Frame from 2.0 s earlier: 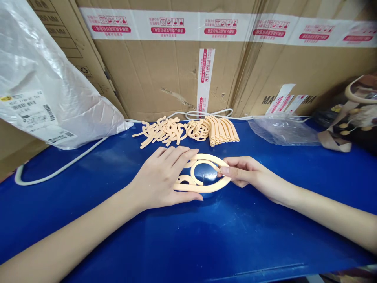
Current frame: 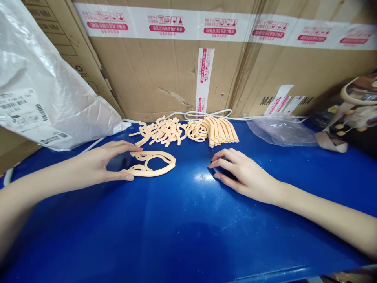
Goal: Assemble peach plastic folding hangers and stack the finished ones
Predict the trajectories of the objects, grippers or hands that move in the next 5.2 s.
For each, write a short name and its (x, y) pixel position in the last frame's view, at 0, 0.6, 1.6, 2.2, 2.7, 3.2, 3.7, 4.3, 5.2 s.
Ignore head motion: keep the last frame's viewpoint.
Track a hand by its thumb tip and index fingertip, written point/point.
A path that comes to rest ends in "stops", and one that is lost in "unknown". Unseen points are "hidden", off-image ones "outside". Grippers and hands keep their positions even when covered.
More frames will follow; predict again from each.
folded peach plastic hanger: (152, 164) (151, 160) (147, 157) stops
long curved peach hanger arm: hidden hidden hidden hidden hidden hidden hidden (213, 122) (219, 184)
long curved peach hanger arm: hidden hidden hidden hidden hidden hidden hidden (211, 117) (199, 162)
left hand: (137, 173)/(142, 151) (136, 169)/(139, 151) (140, 163)/(136, 134) (205, 191)/(200, 161) (202, 189)/(201, 162) unknown
right hand: (217, 174)/(210, 170) (218, 177)/(209, 170) (218, 177)/(209, 170) (217, 177)/(208, 166) (219, 178)/(208, 168) (232, 120)/(231, 117) (226, 125)/(229, 120) (220, 129)/(216, 122) (232, 176)/(225, 175)

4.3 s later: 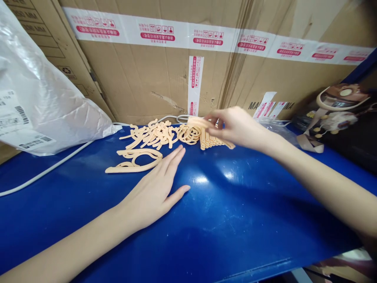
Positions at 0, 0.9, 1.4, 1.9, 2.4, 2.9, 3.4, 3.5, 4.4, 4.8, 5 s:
long curved peach hanger arm: (203, 126) (210, 185) (192, 174) (193, 172) (194, 179) (195, 181) (198, 184) stops
long curved peach hanger arm: (201, 121) (190, 165) (193, 168) (193, 167) (194, 173) (194, 176) stops
left hand: (189, 184)/(187, 151) (188, 181)/(187, 171) (182, 181)/(188, 176) (181, 175)/(179, 172) (176, 181)/(176, 179) (178, 182)/(175, 181) (178, 187)/(172, 184) (175, 186)/(171, 184) (177, 174)/(165, 174) (130, 132)/(124, 137) (132, 139)/(123, 143)
right hand: (209, 132)/(206, 126) (221, 177)/(215, 176) (209, 174)/(204, 164) (209, 174)/(208, 170) (209, 184)/(208, 176) (205, 161)/(202, 154) (183, 140)/(186, 139) (185, 139)/(187, 140) (181, 167)/(181, 165) (179, 172)/(183, 169) (178, 173)/(183, 169)

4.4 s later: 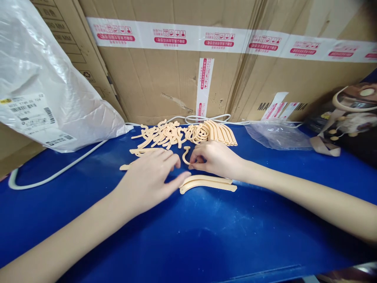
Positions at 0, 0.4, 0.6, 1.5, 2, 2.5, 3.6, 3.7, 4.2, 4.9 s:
pair of short S-shaped peach hanger pieces: hidden hidden hidden (147, 142) (142, 137) (175, 149) (205, 173) (205, 174) (205, 174) (202, 177)
left hand: (189, 173)/(176, 173) (145, 132)/(138, 137) (145, 138)/(137, 142) (155, 143)/(146, 146) (148, 138)/(141, 140) (177, 150)/(172, 150) (198, 175)/(193, 172) (197, 176)/(193, 171) (198, 179)/(195, 174) (197, 177)/(192, 176)
right hand: (191, 166)/(191, 165) (189, 171)/(193, 168) (188, 172)/(193, 169) (218, 164)/(220, 166) (218, 165)/(220, 167) (225, 161)/(218, 147) (222, 168)/(218, 170) (222, 168)/(214, 161) (227, 169)/(216, 170) (219, 189)/(213, 167)

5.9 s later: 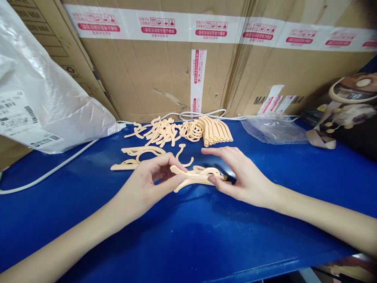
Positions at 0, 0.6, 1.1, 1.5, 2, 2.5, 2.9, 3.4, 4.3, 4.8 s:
pair of short S-shaped peach hanger pieces: (196, 176) (198, 170) (196, 168) (206, 158) (207, 163) (208, 162) (209, 159) (207, 159) stops
left hand: (189, 175)/(185, 177) (185, 171)/(180, 174) (186, 168)/(181, 167) (179, 168)/(179, 162) (183, 176)/(187, 169) (191, 199)/(199, 168) (191, 203)/(196, 166) (191, 205)/(195, 166) (174, 170)/(182, 166) (172, 169)/(179, 168)
right hand: (210, 177)/(203, 154) (210, 174)/(206, 159) (210, 168)/(210, 166) (219, 156)/(218, 156) (219, 157)/(217, 156) (219, 157)/(216, 154) (219, 154)/(217, 152) (218, 155)/(216, 151) (216, 159)/(213, 161) (218, 159)/(214, 162)

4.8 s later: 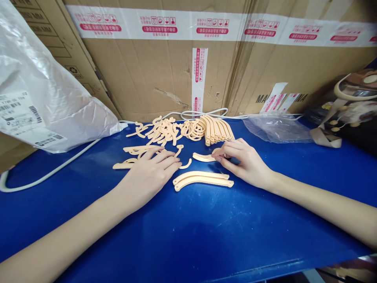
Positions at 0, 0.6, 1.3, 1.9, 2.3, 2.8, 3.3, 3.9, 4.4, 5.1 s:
long curved peach hanger arm: (203, 180) (203, 180) (203, 180) (203, 180) (203, 180) (203, 180) (203, 180) (202, 181) (220, 187) (179, 160)
peach plastic hanger hook: (178, 157) (179, 163) (200, 186) (209, 191) (217, 171) (229, 157) (231, 147) (217, 149) (220, 149) (223, 147)
left hand: (174, 167)/(180, 166) (175, 170)/(179, 169) (198, 208)/(201, 203) (201, 221)/(212, 211) (189, 182)/(202, 170) (190, 183)/(195, 176) (178, 179)/(195, 176) (188, 192)/(183, 190) (188, 171)/(185, 174) (180, 162)/(179, 168)
right hand: (219, 158)/(216, 161) (225, 158)/(219, 158) (216, 177)/(200, 164) (216, 179)/(208, 177) (223, 161)/(218, 159) (229, 149)/(224, 147) (226, 148)/(224, 149) (214, 160)/(216, 165) (215, 162)/(214, 165) (217, 160)/(220, 151)

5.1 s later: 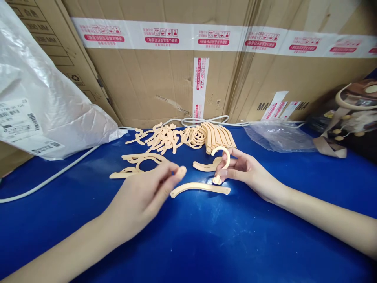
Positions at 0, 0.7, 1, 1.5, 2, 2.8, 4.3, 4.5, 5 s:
long curved peach hanger arm: (179, 174) (194, 189) (196, 190) (197, 195) (198, 192) stops
peach plastic hanger hook: (226, 159) (221, 163) (222, 165) (219, 170) (218, 169) (221, 168) (223, 169) (225, 169) (228, 170)
left hand: (180, 176)/(180, 181) (195, 196)/(199, 185) (194, 197)/(201, 185) (196, 200)/(202, 190) (191, 197)/(202, 184) (189, 193)/(200, 181) (191, 196)/(200, 186) (189, 192)/(201, 183) (194, 195)/(199, 182)
right hand: (219, 173)/(223, 163) (217, 178)/(210, 150) (217, 183)/(210, 155) (214, 184)/(204, 164) (214, 183)/(205, 153) (214, 180)/(206, 154) (215, 180)/(206, 155) stops

